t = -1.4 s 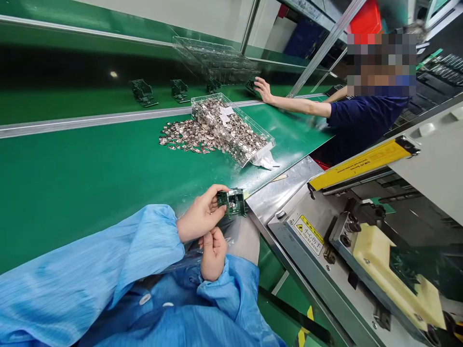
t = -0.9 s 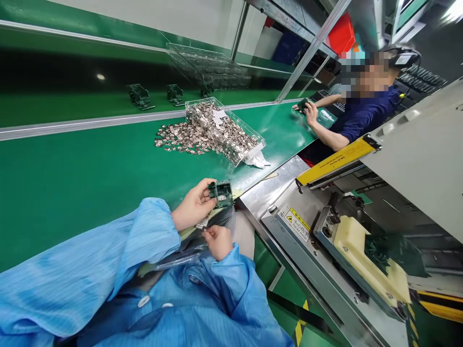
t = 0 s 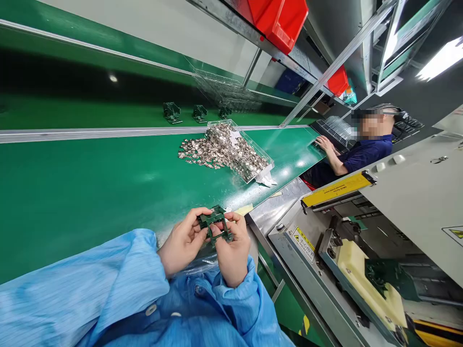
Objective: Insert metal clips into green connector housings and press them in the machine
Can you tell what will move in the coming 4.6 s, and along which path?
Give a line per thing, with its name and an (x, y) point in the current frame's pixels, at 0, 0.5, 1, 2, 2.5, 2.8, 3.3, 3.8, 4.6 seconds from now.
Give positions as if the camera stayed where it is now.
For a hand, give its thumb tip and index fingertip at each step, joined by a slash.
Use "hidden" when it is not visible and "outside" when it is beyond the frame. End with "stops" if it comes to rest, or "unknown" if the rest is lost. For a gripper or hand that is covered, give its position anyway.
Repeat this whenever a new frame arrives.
green connector housing: (214, 225) (218, 233) (393, 335) (380, 273) (380, 273) (380, 273) hidden hidden hidden
green connector housing: (376, 275) (376, 275) (376, 275) (274, 250) (278, 248) (266, 221) (121, 108) (139, 110) (139, 110)
green connector housing: hidden hidden hidden hidden (4, 98) (4, 98) (4, 98) (4, 98) (120, 183)
small metal clip: hidden hidden hidden hidden hidden hidden hidden (209, 165) (219, 219)
left hand: (212, 230)/(213, 215) (219, 240)/(221, 224) (370, 298)/(372, 268) (284, 261)/(297, 248) (287, 258)/(293, 242) (263, 230)/(276, 209) (133, 113)/(105, 94) (104, 101)/(69, 72) (135, 185)/(126, 168)
right hand: (215, 226)/(213, 228) (229, 243)/(235, 241) outside outside unknown

